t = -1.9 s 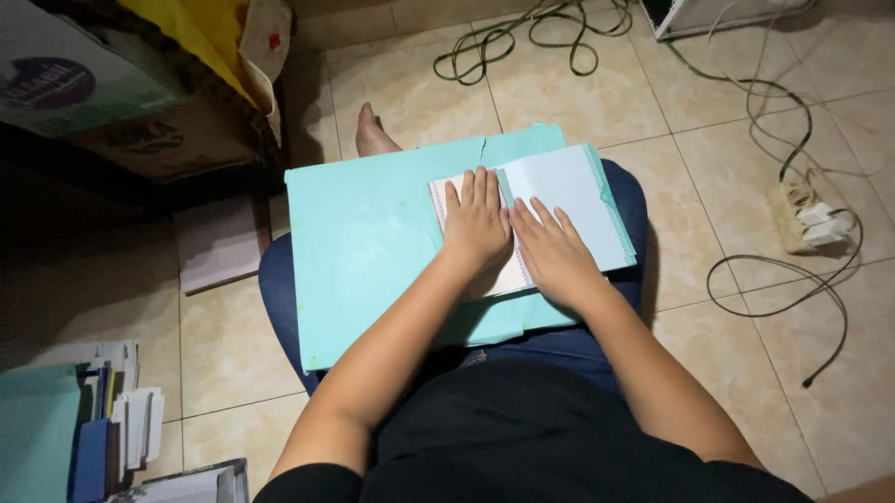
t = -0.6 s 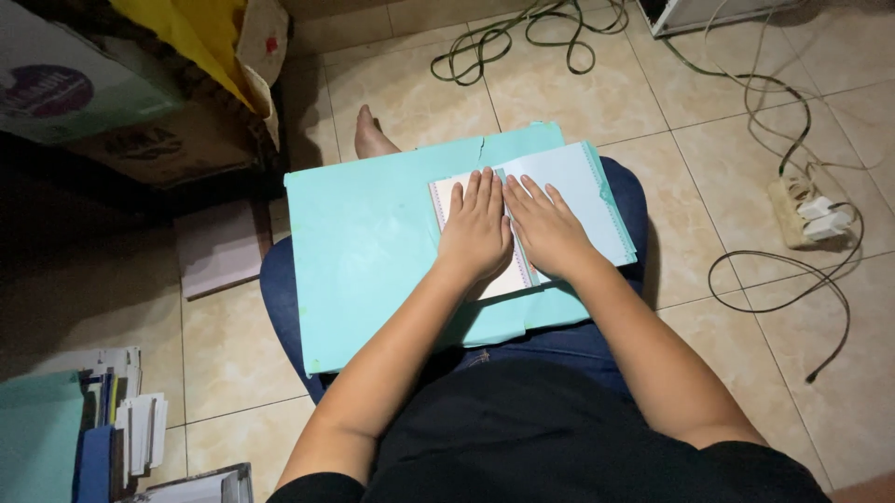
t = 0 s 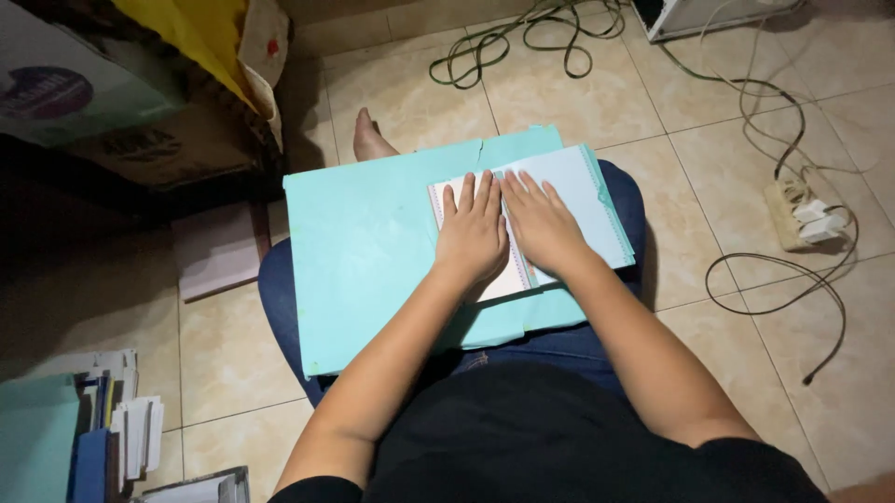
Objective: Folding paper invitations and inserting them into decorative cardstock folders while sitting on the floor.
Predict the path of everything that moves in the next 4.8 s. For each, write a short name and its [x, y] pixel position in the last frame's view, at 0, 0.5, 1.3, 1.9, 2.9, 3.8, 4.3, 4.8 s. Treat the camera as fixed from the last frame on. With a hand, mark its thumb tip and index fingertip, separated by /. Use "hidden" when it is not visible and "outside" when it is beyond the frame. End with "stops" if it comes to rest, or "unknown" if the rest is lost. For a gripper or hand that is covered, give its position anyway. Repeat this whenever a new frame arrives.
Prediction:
pink and teal invitation card with gold emblem: [484, 238] [483, 237] [482, 237] [487, 236] [485, 236] [485, 242] [485, 234] [486, 263]
left hand: [502, 218]/[495, 183] [505, 217]/[501, 181] [508, 227]/[505, 195] [504, 224]/[495, 189] [503, 224]/[494, 189] [504, 233]/[495, 195] [515, 198]/[508, 167] [514, 286]/[520, 254]
right hand: [513, 215]/[502, 182] [533, 275]/[518, 242] [523, 252]/[512, 221] [516, 216]/[501, 188] [533, 266]/[517, 235] [513, 219]/[501, 189] [533, 263]/[523, 231] [543, 231]/[525, 217]

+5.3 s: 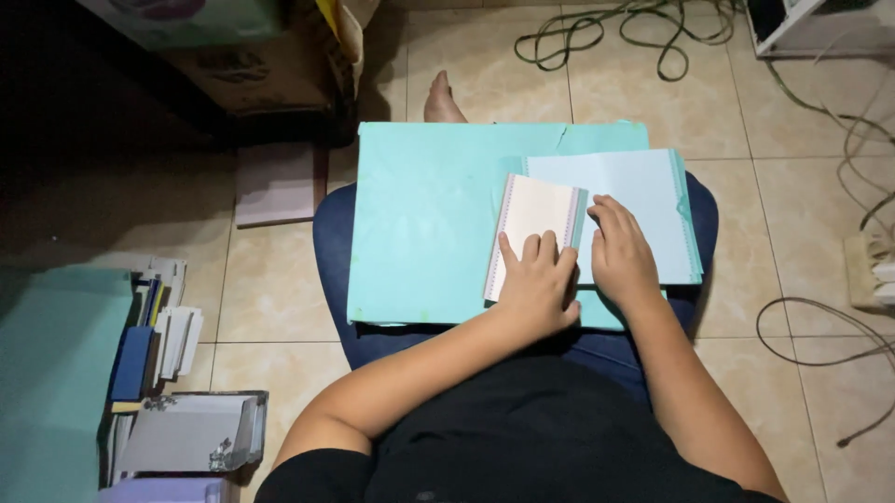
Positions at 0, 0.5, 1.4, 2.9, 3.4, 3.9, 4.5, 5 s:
pink and teal invitation card with gold emblem: [536, 243] [392, 203] [399, 211] stops
pink and teal invitation card with white inside: [601, 219] [601, 219] [601, 219] [585, 214] [589, 214] [590, 217] [581, 215] [578, 215]
left hand: [571, 307]/[568, 258] [373, 241]/[349, 201] [451, 234]/[438, 193] [597, 220]/[608, 219] [585, 222]/[599, 223] [590, 225]/[603, 202] [589, 218]/[596, 213] [585, 225]/[569, 237]
right hand: [600, 231]/[591, 212] [598, 233]/[589, 214] [602, 231]/[593, 214] [609, 266]/[614, 240] [665, 301]/[705, 283] [681, 227]/[718, 206] [597, 282]/[598, 254] [613, 246]/[621, 208]

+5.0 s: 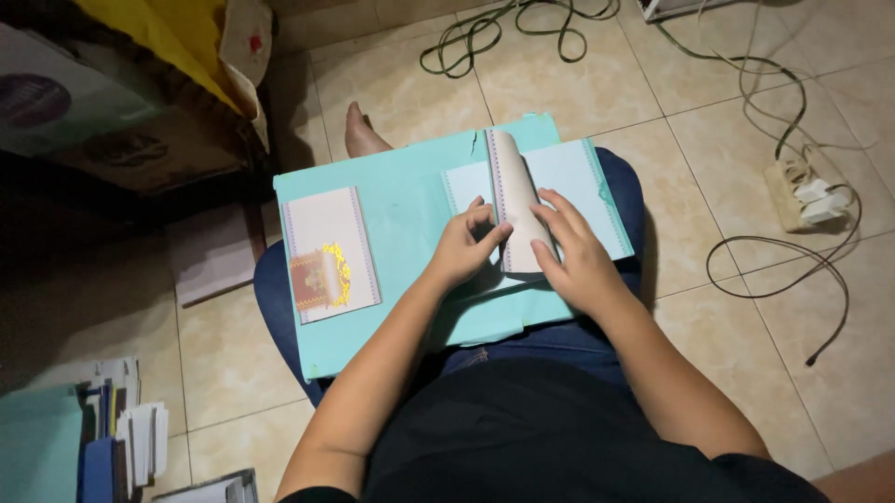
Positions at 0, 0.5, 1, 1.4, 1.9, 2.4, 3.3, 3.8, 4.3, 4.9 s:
pink and teal invitation card with white inside: [506, 217] [492, 224] stops
left hand: [510, 226]/[500, 241] [464, 207]/[435, 172] [511, 192]/[516, 157] [507, 189]/[501, 158] [508, 190]/[498, 158] [507, 190]/[499, 157] [504, 187]/[500, 156] [507, 190]/[505, 159] stops
right hand: [536, 243]/[533, 205] [530, 235]/[516, 202] [544, 239]/[515, 207] [539, 226]/[521, 194] [533, 214]/[512, 184] [525, 195]/[509, 164] [545, 242]/[521, 211] [533, 216]/[516, 186] [527, 205]/[511, 175] [526, 203]/[513, 172]

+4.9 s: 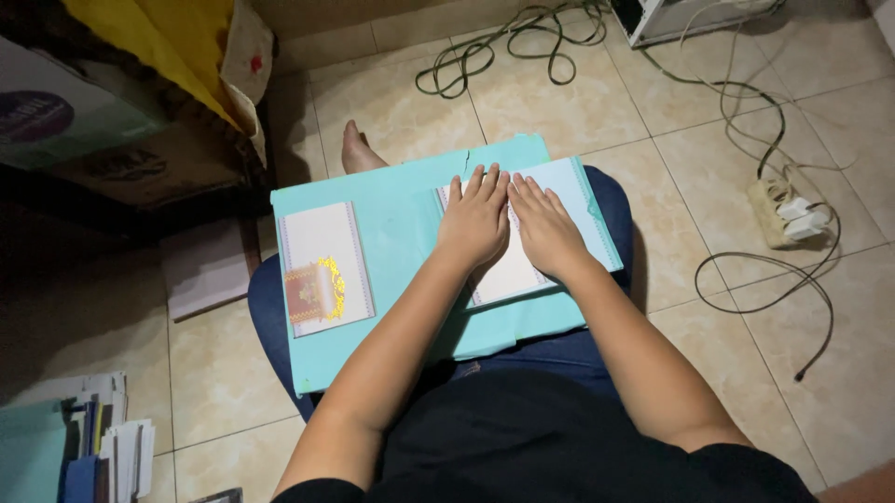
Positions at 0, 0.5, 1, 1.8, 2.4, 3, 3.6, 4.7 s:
left hand: [505, 203]/[504, 174] [505, 205]/[504, 173] [501, 201]/[501, 171] [504, 200]/[498, 169] [508, 204]/[505, 172] [502, 199]/[497, 169] [511, 204]/[509, 171] [530, 290]/[525, 239]
right hand: [523, 214]/[510, 185] [541, 253]/[525, 222] [537, 235]/[513, 208] [546, 250]/[525, 219] [541, 247]/[515, 220] [540, 238]/[521, 208] [547, 261]/[528, 229] [535, 231]/[531, 202]

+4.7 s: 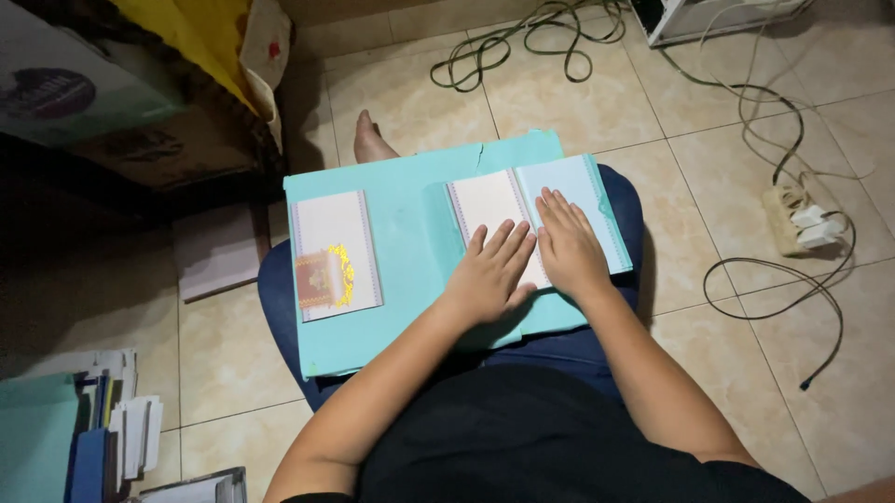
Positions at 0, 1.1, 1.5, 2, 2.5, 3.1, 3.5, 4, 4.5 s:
pink and teal invitation card with white inside: [496, 236] [530, 216] [486, 236] [476, 240] [472, 239] [469, 240] [471, 243] stops
left hand: [534, 287]/[531, 236] [479, 239]/[498, 235] [476, 232]/[439, 181] [501, 237]/[498, 204] [494, 235]/[490, 200] [491, 235]/[479, 197] [488, 238]/[478, 198] [489, 241]/[479, 200] [494, 224]/[485, 188]
right hand: [542, 228]/[539, 199] [579, 225]/[647, 174] [534, 246]/[535, 217] [526, 253]/[526, 221] [520, 264]/[499, 245] [525, 270]/[498, 235] [508, 224]/[486, 192] [509, 225]/[491, 189] [519, 271]/[508, 236]

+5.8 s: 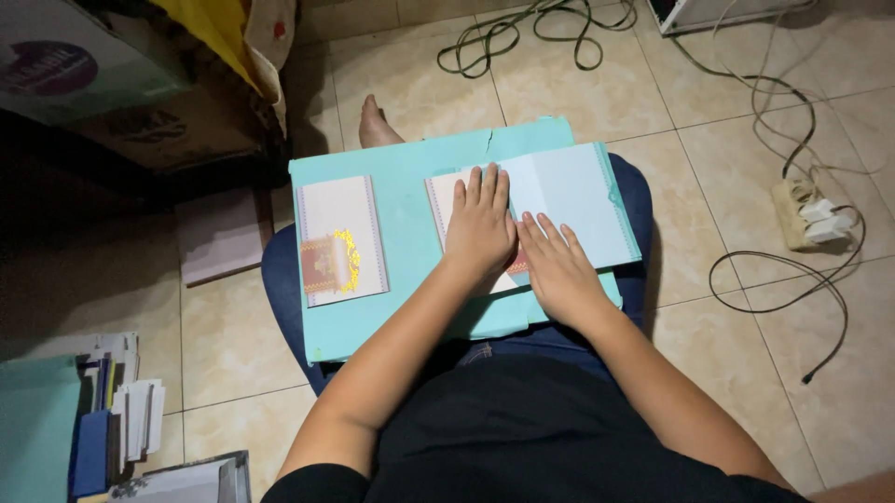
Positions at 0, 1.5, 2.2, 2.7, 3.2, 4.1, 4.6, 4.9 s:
left hand: [505, 213]/[503, 173] [496, 220]/[495, 208] [507, 229]/[511, 222] [504, 234]/[500, 185] [502, 228]/[494, 191] [502, 209]/[494, 173] stops
right hand: [534, 262]/[521, 225] [535, 255]/[534, 206] [551, 224]/[537, 199] [514, 257]/[516, 214] [517, 230]/[507, 197] [518, 240]/[508, 206] [515, 220]/[503, 186] [524, 246]/[512, 214]

